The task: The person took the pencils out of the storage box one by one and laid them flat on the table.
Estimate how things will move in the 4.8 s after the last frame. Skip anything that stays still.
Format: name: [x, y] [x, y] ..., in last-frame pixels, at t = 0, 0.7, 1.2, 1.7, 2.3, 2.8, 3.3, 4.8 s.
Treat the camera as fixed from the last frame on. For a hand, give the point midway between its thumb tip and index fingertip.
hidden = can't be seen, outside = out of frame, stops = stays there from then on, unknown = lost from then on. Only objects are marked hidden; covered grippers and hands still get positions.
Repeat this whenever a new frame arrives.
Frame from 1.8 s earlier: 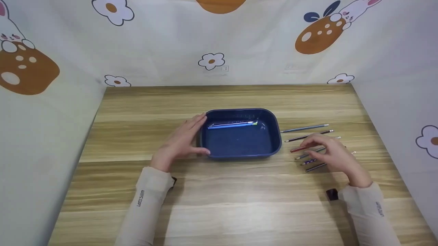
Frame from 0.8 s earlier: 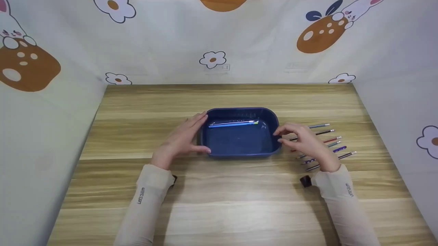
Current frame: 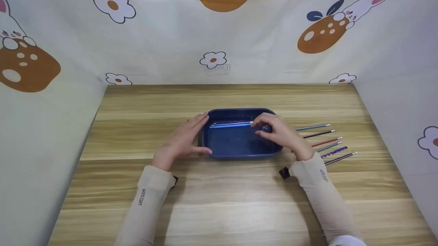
light blue pencil: [234, 126] [234, 126] [234, 126] [235, 127] [237, 132] [236, 133] [238, 134] [268, 125]
right hand: [252, 132] [239, 129] [238, 130] [240, 131] [242, 132] [241, 133] [243, 134] [274, 126]

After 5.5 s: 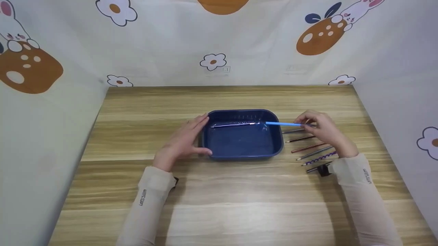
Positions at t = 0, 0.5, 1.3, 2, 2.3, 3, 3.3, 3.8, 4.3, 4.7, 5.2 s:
light blue pencil: [290, 124] [307, 123] [303, 124] stops
right hand: [296, 126] [313, 124] [308, 124] [305, 121] [304, 120] [290, 118] [281, 118] [260, 122] [245, 128] [238, 130] [242, 133]

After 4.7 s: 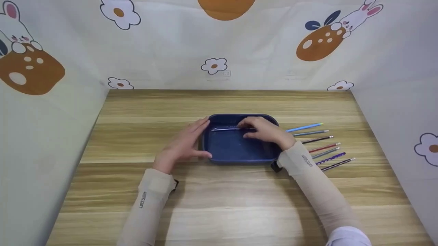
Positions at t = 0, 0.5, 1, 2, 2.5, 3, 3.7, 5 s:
dark purple pencil: [234, 128] [235, 132] [236, 137] [235, 133] [252, 132] [262, 128] [281, 114] [302, 113]
right hand: [238, 133] [241, 137] [245, 138] [248, 131] [260, 118] [273, 110] [298, 96] [320, 107]

